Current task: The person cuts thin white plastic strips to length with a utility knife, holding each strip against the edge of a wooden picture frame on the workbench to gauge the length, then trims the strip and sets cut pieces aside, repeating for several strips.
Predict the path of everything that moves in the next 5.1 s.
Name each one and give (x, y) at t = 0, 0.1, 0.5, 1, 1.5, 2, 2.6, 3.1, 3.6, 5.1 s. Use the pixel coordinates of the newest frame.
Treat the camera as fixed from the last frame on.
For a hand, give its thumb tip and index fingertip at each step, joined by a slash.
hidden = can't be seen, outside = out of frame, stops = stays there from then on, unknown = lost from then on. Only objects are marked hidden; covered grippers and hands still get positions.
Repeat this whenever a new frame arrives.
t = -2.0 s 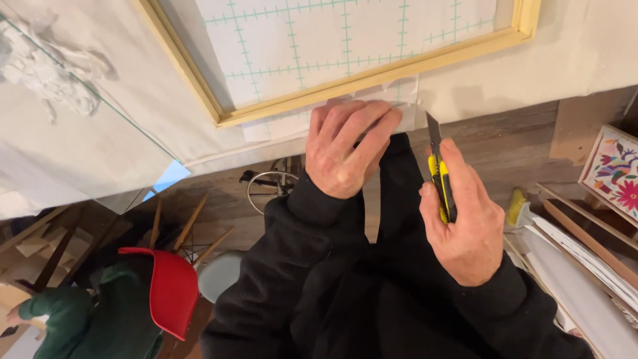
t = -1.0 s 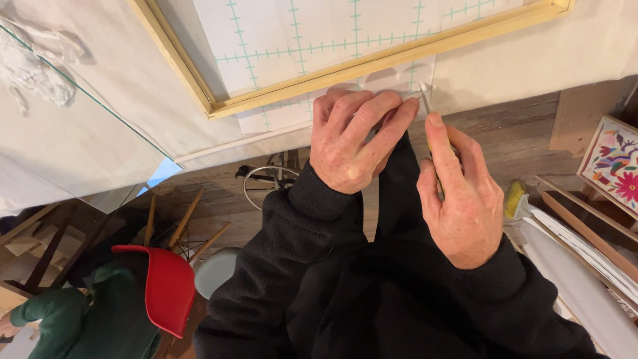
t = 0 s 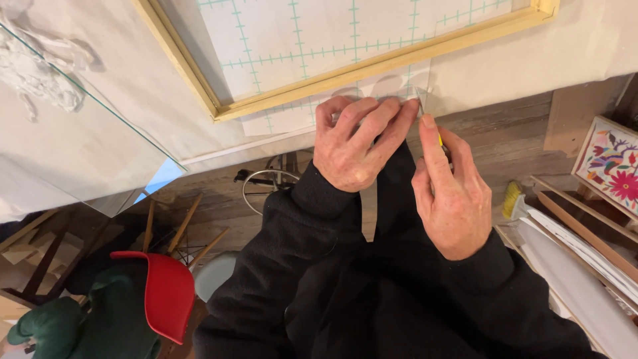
yellow and black utility knife: (442, 146) (441, 146) (440, 147) (438, 146) (437, 145) (440, 157) (424, 160) (420, 155) stops
left hand: (399, 123)/(413, 99) (399, 124)/(412, 101) (397, 134)/(410, 104) (393, 132)/(407, 103) (395, 135)/(408, 104) (391, 131)/(408, 105) (395, 131)/(410, 106) (391, 134)/(409, 105) (395, 128)/(407, 103) (387, 131)/(403, 101)
right hand: (425, 163)/(426, 116) (424, 163)/(426, 119) (425, 162)/(427, 120) (422, 165)/(425, 119) (424, 162)/(425, 121) (421, 176)/(427, 132) (418, 168)/(431, 125) (417, 169)/(425, 125) stops

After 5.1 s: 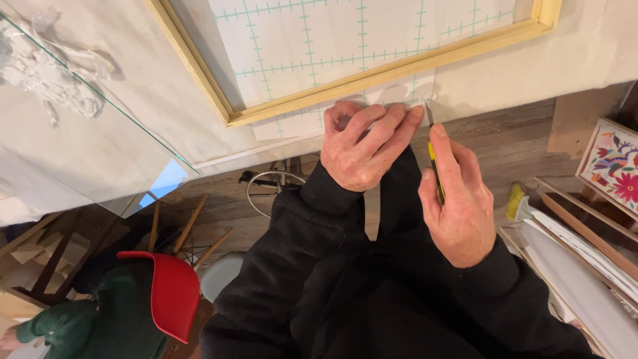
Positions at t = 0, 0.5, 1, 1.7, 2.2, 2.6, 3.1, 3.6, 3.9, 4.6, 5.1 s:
yellow and black utility knife: (434, 160) (428, 156) (427, 157) (434, 160) (433, 162) (432, 159) (430, 158) (431, 156) (468, 153) (433, 115) (387, 202)
thin white plastic strip: (312, 135) (311, 135) (312, 133) (313, 135) (312, 136) (311, 136) (313, 138) (311, 140) (305, 139) (292, 153) (295, 316)
left hand: (400, 136)/(418, 108) (399, 136)/(417, 107) (397, 131)/(414, 105) (399, 138)/(416, 107) (400, 137)/(418, 107) (398, 135)/(418, 108) (401, 137)/(417, 108) (399, 137)/(417, 111) (395, 124)/(409, 107) (375, 144)/(379, 127) (343, 343)/(331, 343)
right hand: (428, 170)/(438, 126) (425, 172)/(434, 127) (424, 171)/(432, 125) (429, 172)/(439, 126) (429, 172)/(439, 127) (429, 172)/(436, 127) (424, 169)/(438, 125) (425, 171)/(430, 130) (435, 145)/(459, 124) (415, 106)/(438, 100) (388, 203)/(395, 192)

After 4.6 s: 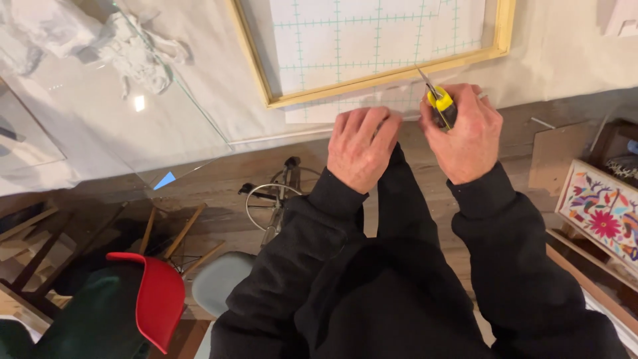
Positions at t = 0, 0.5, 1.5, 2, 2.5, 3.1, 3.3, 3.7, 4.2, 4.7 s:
yellow and black utility knife: (441, 104) (409, 185) (320, 129) (346, 61) (278, 28) (246, 53) stops
thin white plastic strip: (321, 132) (311, 272) (260, 303) (211, 299) (218, 285) (367, 257) (439, 221) (584, 211) (480, 242) (486, 213)
left hand: (389, 131)/(396, 115) (354, 295)/(346, 287) (270, 291)/(260, 297) (230, 287)/(214, 292) (231, 260)/(214, 254) (441, 240)/(423, 214) (447, 249)/(434, 221) (423, 315)/(414, 309) (506, 292)/(462, 246) (479, 236)/(464, 223)
right hand: (424, 104)/(442, 100) (385, 203)/(392, 194) (300, 166)/(297, 156) (281, 115)/(278, 69) (241, 90)/(213, 51) (466, 187)/(453, 171) (636, 117)/(636, 103) outside outside outside

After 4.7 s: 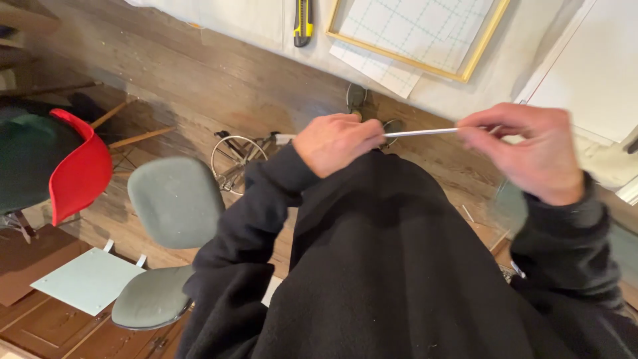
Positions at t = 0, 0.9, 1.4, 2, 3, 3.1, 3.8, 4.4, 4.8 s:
thin white plastic strip: (387, 136) (334, 159) (418, 144) (381, 148) (420, 95) (423, 85) (394, 44) (393, 45) (399, 45)
left hand: (377, 144)/(374, 137) (374, 164)/(364, 160) (261, 165)/(260, 162) (354, 157)/(344, 153) (275, 110)/(269, 109) (281, 104)/(280, 99) (337, 47)/(338, 25) (331, 35)/(335, 25) (333, 30)/(335, 24)
right hand: (467, 133)/(464, 127) (399, 153)/(401, 147) (491, 137)/(487, 130) (447, 148)/(445, 138) (491, 110)/(494, 103) (498, 104)/(493, 90) (454, 75)/(455, 66) (455, 73)/(455, 65) (453, 79)/(463, 66)

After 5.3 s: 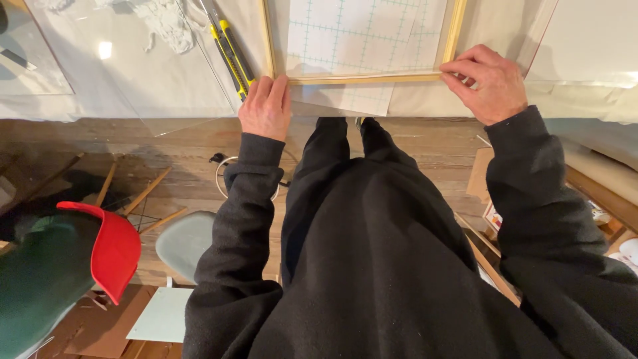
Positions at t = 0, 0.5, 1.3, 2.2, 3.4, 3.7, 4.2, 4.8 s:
yellow and black utility knife: (230, 55) (230, 55) (230, 55) (230, 55) (230, 55) (230, 55) (230, 55) (240, 67)
thin white plastic strip: (363, 76) (362, 74) (363, 75) (357, 76) (381, 167) (368, 198) (262, 249) (141, 256)
left hand: (286, 85)/(284, 81) (285, 85)/(283, 79) (285, 88)/(284, 80) (284, 88)/(283, 80) (440, 172)/(446, 153) (434, 192)/(438, 178) (306, 215)/(296, 208) (163, 232)/(143, 225)
right hand: (444, 77)/(445, 72) (443, 81)/(442, 72) (439, 87)/(440, 70) (426, 87)/(425, 75) (464, 160)/(492, 131) (459, 181)/(490, 149) (317, 138)/(318, 125) (207, 62)/(216, 51)

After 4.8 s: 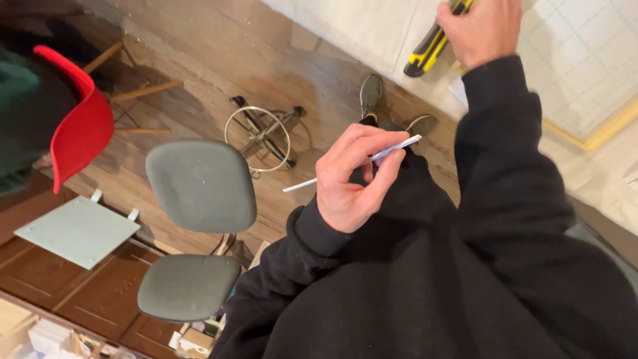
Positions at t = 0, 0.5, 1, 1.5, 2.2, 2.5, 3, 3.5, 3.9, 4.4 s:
yellow and black utility knife: (440, 35) (530, 211) (528, 206) (528, 194) (521, 184) (524, 179) stops
thin white plastic strip: (354, 164) (444, 126) (497, 121) (498, 119) (496, 119) (497, 119) (506, 120) (505, 118) (502, 119) (497, 119)
left hand: (399, 153)/(402, 135) (495, 139)/(519, 128) (526, 149)/(560, 144) (525, 146)/(564, 140) (523, 142)/(566, 142) (523, 137)/(565, 141) (535, 141)/(565, 142) (534, 145)/(566, 140) (533, 148)/(564, 140) (530, 149)/(561, 140)
right hand: (449, 11)/(465, 6) (556, 200)/(548, 172) (525, 204)/(572, 189) (525, 194)/(567, 176) (521, 189)/(555, 164) (522, 189)/(553, 163) (523, 193)/(553, 162) stops

